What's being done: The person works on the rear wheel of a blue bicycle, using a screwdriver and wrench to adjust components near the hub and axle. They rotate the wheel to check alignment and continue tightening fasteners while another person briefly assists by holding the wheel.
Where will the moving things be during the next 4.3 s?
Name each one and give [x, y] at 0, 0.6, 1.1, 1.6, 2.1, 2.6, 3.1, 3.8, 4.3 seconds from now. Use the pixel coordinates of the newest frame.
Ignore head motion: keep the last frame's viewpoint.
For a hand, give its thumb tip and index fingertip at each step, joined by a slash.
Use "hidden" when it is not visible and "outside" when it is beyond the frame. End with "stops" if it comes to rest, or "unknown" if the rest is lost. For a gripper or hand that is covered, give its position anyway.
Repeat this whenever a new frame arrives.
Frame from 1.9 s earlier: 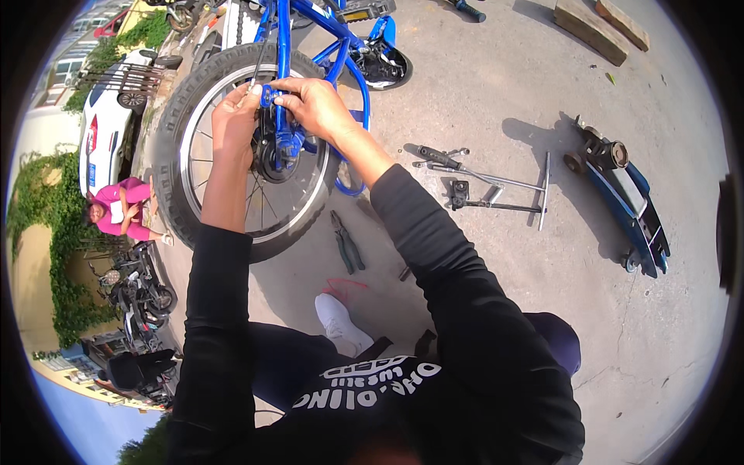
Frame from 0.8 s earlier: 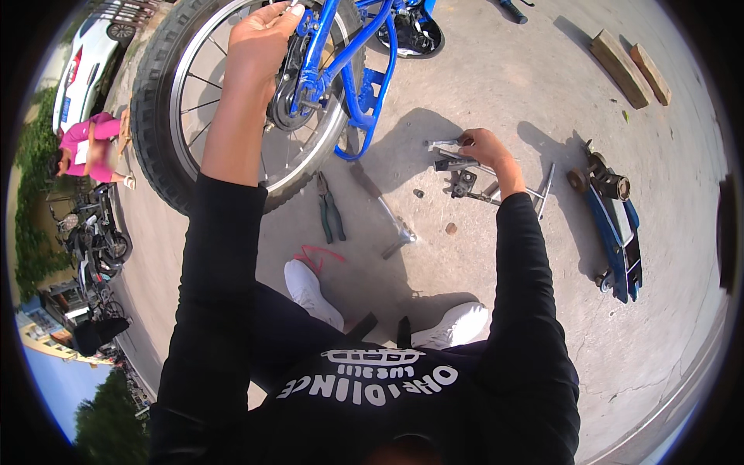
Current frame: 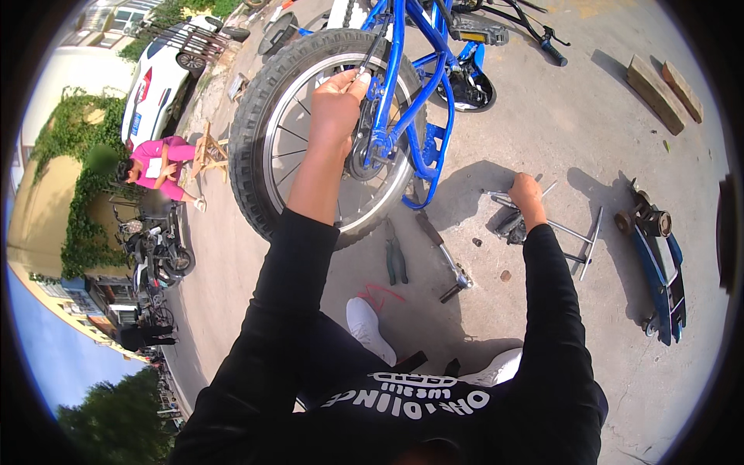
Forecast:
small metal screw: hidden [445, 120] [368, 93] [373, 94] hidden hidden hidden hidden hidden
left hand: [366, 75]/[361, 72] [360, 82]/[356, 75] [359, 80]/[359, 74] [363, 79]/[367, 75] [337, 69]/[364, 78] [339, 73]/[359, 74] [349, 82]/[361, 80] [426, 181]/[430, 173] [459, 200]/[463, 196]
right hand: [515, 188]/[515, 184] [449, 120]/[454, 121] [375, 91]/[375, 94] [376, 95]/[375, 90] [378, 94]/[380, 74] [384, 95]/[378, 83] [384, 87]/[379, 78] [379, 84]/[369, 77] [377, 85]/[373, 82]

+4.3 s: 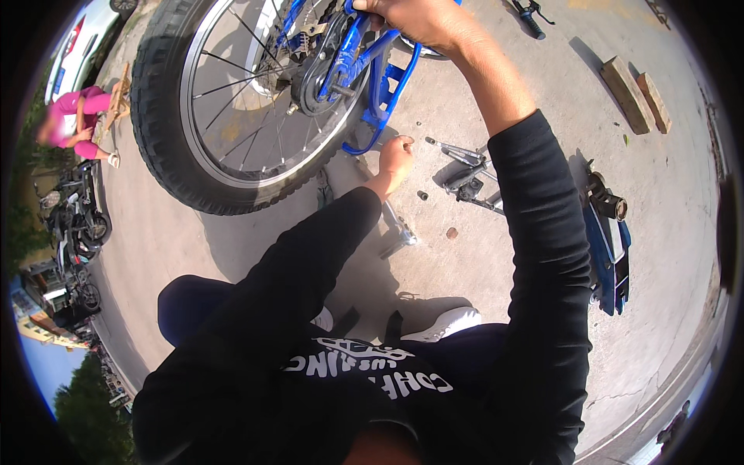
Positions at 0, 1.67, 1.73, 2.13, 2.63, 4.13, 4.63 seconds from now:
left hand: [407, 148]/[411, 143] [481, 152]/[477, 152] [478, 158]/[475, 157] [361, 18]/[359, 17] outside [273, 15]/[271, 17] [273, 16]/[273, 16]
right hand: outside [357, 11]/[347, 1] [359, 14]/[348, 3] [374, 12]/[363, 1] [352, 10]/outside [320, 14]/[308, 5] [321, 15]/[307, 5]

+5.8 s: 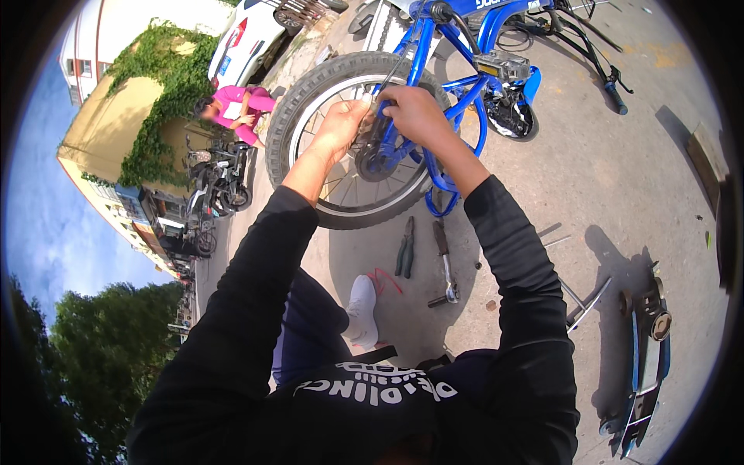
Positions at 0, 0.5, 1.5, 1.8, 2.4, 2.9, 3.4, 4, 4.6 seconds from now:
black-handled screwdriver: [549, 244] [549, 244] [549, 244] [549, 244] [549, 244] [549, 244] [541, 252] [537, 183] [476, 130]
left hand: [366, 98]/[372, 113] [368, 102]/[380, 106] [396, 94]/[414, 109] [389, 92]/[411, 112] [389, 92]/[414, 105] [390, 91]/[410, 104] [385, 92]/[401, 99] stops
right hand: [385, 112]/[382, 100] [389, 111]/[383, 98] [413, 106]/[409, 95] [419, 105]/[416, 95] [418, 108]/[417, 89] [412, 110]/[413, 101] [540, 268]/[541, 250] [515, 194]/[529, 184] [493, 159]/[511, 138]

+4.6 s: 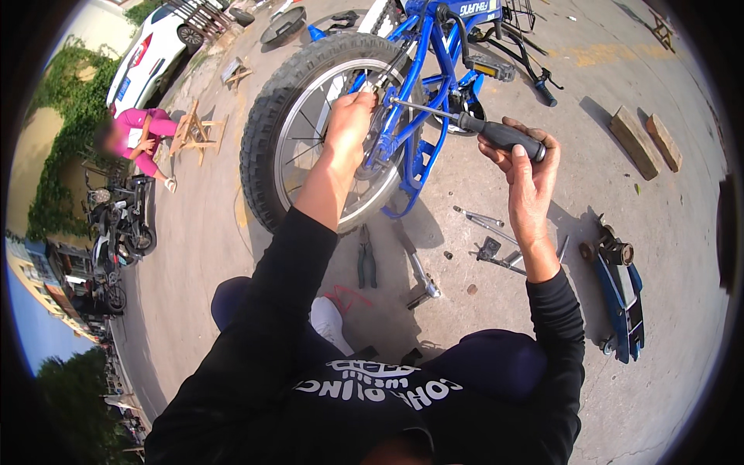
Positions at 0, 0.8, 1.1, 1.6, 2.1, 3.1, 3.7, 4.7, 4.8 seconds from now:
black-handled screwdriver: [470, 122] [459, 119] [460, 123] [458, 128] [461, 120] [455, 125] [453, 122] [460, 116] [459, 119]
left hand: [370, 86]/[379, 97] [369, 87]/[380, 97] [371, 87]/[382, 102] [373, 90]/[383, 107] [373, 90]/[382, 108] [377, 90]/[380, 114] [379, 92]/[385, 105] [380, 92]/[383, 95] [380, 92]/[383, 95]
right hand: [521, 144]/[527, 127] [498, 145]/[510, 131] [512, 138]/[515, 143] [506, 149]/[510, 150] [505, 156]/[505, 129] [509, 160]/[502, 134] [513, 145]/[508, 137] [512, 134]/[517, 124] [509, 139]/[517, 124]

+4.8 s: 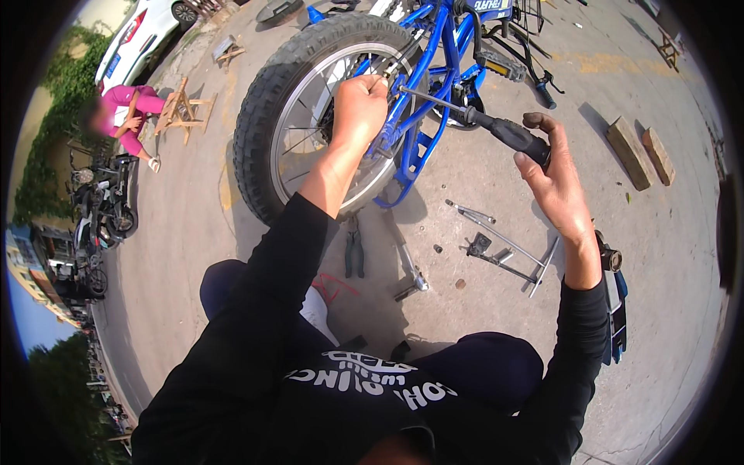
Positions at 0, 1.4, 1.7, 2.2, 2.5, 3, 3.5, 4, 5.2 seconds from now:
left hand: [384, 79]/[387, 82] [385, 80]/[388, 84] [385, 80]/[389, 84] [386, 79]/[389, 83] [387, 80]/[389, 84] [384, 80]/[385, 81] [381, 71]/[382, 93] [375, 64]/[375, 82] [380, 68]/[383, 91]
right hand: [520, 141]/[526, 127] [530, 127]/[526, 130] [531, 124]/[526, 131] [536, 127]/[529, 124] [539, 126]/[525, 129] [532, 136]/[518, 142] [545, 126]/[519, 153] [545, 123]/[517, 152] [530, 133]/[520, 143]

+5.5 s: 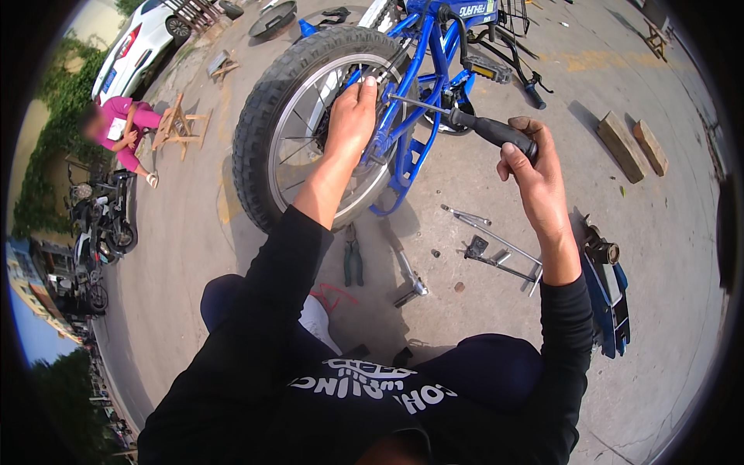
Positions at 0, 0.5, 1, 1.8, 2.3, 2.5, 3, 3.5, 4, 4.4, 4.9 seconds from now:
black-handled screwdriver: [464, 119] [462, 118] [458, 122] [462, 128] [459, 132] [453, 129] [456, 134] [462, 127] [456, 120] stops
left hand: [369, 78]/[370, 95] [364, 77]/[369, 101] [364, 78]/[371, 98] [354, 70]/[363, 79] [357, 72]/[369, 82] [353, 75]/[364, 84] [357, 77]/[366, 85] [360, 78]/[370, 85] [359, 81]/[371, 85] [364, 86]/[377, 91] [375, 90]/[381, 90]
right hand: [519, 125]/[507, 128] [508, 138]/[507, 130] [511, 127]/[502, 139] [497, 151]/[497, 134] [489, 164]/[494, 141] [497, 146]/[488, 149] [494, 156]/[489, 152] [504, 153]/[501, 138] [503, 145]/[501, 129] [490, 147]/[493, 115] [516, 116]/[508, 143]

